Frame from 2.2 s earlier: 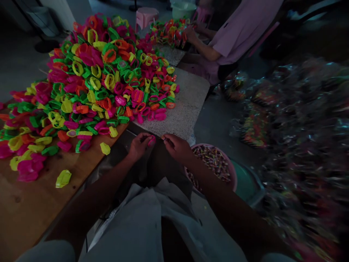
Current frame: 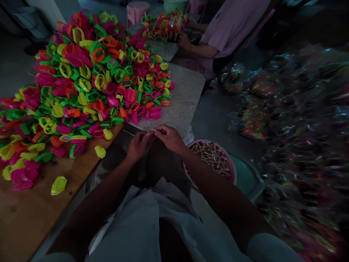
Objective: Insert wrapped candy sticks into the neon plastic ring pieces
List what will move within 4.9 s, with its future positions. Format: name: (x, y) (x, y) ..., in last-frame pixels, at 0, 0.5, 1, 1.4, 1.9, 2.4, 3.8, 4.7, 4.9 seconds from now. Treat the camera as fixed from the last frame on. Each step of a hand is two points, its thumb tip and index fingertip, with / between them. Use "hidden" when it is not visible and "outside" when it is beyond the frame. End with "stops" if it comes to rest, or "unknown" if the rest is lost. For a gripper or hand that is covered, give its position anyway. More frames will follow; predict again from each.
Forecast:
pink plastic ring piece: (152, 135) (149, 139) (150, 137) (149, 138) (150, 138) (178, 102) (181, 73) stops
wrapped candy stick: (155, 131) (165, 130) (153, 131) (163, 122) (175, 112) (187, 102) (179, 81) stops
left hand: (149, 134)/(148, 136) (148, 134)/(149, 135) (149, 133)/(149, 137) (149, 133)/(150, 136) (149, 133)/(151, 137) (147, 123)/(145, 122) (148, 142)/(150, 142) (150, 142)/(152, 137) (150, 141)/(152, 137)
right hand: (154, 133)/(153, 132) (166, 131)/(166, 130) (156, 133)/(153, 132) (154, 134)/(151, 132) (155, 134)/(155, 136) (181, 109)/(181, 112) (201, 155)/(200, 153) (163, 136)/(161, 131) (159, 134)/(157, 133)

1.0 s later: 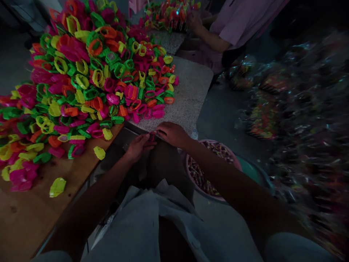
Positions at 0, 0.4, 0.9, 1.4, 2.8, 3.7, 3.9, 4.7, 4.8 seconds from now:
pink plastic ring piece: (152, 137) (150, 138) (150, 138) (186, 94) (188, 66) stops
wrapped candy stick: (155, 132) (166, 122) (179, 111) (192, 99) (184, 76) stops
left hand: (150, 134)/(151, 137) (151, 134)/(152, 136) (151, 134)/(152, 137) (148, 123)/(147, 121) (150, 143)/(151, 143) (151, 142)/(154, 137) (152, 142)/(154, 137) stops
right hand: (158, 133)/(155, 132) (156, 134)/(153, 132) (157, 134)/(157, 136) (186, 107)/(185, 110) (205, 155)/(204, 154) (166, 136)/(163, 131) (161, 134)/(159, 133) (164, 132)/(163, 132) (161, 133)/(159, 133)

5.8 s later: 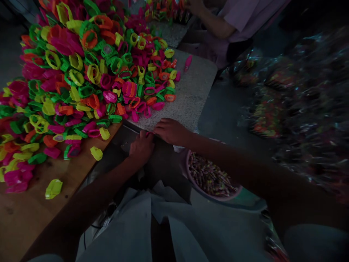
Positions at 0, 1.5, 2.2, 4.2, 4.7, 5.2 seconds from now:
pink plastic ring piece: (151, 133) (152, 130) (192, 62) (189, 55) stops
wrapped candy stick: hidden hidden (194, 70) (187, 67) stops
handful of wrapped candy sticks: hidden hidden hidden (213, 159) (243, 165) (193, 95)
left hand: (150, 142)/(151, 140) (152, 138)/(153, 130) (143, 131)/(145, 123) (221, 157)/(219, 158) (252, 167)/(253, 165) (204, 89)/(203, 93)
right hand: (154, 135)/(153, 136) (158, 131)/(157, 131) (197, 72)/(194, 75) (226, 163)/(215, 158) unknown

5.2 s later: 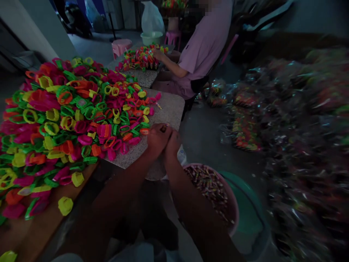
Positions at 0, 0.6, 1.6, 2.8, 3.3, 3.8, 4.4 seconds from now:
handful of wrapped candy sticks: (164, 130) (151, 121) (152, 128) (152, 128) (152, 128) hidden hidden
handful of wrapped candy sticks: hidden hidden (200, 181) (208, 186) (207, 162) (152, 113) (154, 129)
left hand: (169, 127)/(169, 129) (147, 117)/(148, 116) (198, 174)/(193, 167) (213, 188)/(213, 186) (213, 162)/(211, 157) (153, 111)/(153, 110) (151, 131)/(151, 121)
right hand: (169, 128)/(164, 126) (152, 120)/(148, 118) (212, 181)/(214, 182) (217, 192)/(210, 188) unknown

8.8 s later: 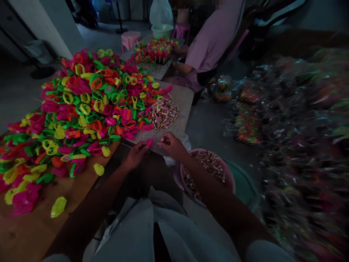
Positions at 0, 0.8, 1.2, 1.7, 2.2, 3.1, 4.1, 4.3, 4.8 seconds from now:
pink plastic ring piece: (149, 143) (143, 144) (142, 148) (141, 148) (142, 148) (143, 148) (172, 103) (178, 94) (178, 94)
wrapped candy stick: (161, 141) (151, 144) (146, 145) (144, 146) (145, 146) hidden hidden (180, 100) (180, 100)
left hand: (149, 145)/(150, 146) (145, 149)/(146, 145) (145, 152)/(144, 151) (144, 153)/(145, 149) (144, 153)/(145, 151) (143, 153)/(145, 151) (130, 131)/(131, 125) (139, 133)/(139, 130) (148, 127)/(148, 129)
right hand: (159, 143)/(162, 140) (151, 145)/(151, 145) (148, 146)/(146, 144) (147, 146)/(143, 146) (146, 146)/(143, 147) (146, 147)/(147, 150) unknown

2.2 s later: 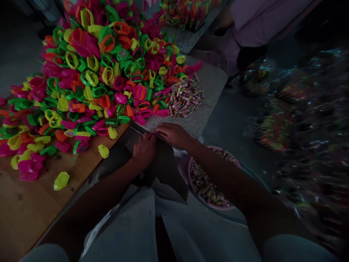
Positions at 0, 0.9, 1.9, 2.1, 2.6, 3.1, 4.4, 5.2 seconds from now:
pink plastic ring piece: (151, 135) (152, 134) (197, 84) (207, 73) stops
pink plastic ring piece: hidden hidden hidden hidden hidden (158, 138) (150, 135) (153, 140)
wrapped candy stick: (155, 132) hidden hidden (208, 81) stops
wrapped candy stick: hidden hidden hidden hidden hidden (193, 116) (173, 129) (159, 131)
left hand: (154, 141)/(154, 138) (153, 140)/(154, 138) (142, 113)/(143, 106) (151, 117)/(152, 113) (163, 111)/(162, 113) (156, 137)/(157, 138) (154, 138)/(151, 128) (156, 142)/(156, 143)

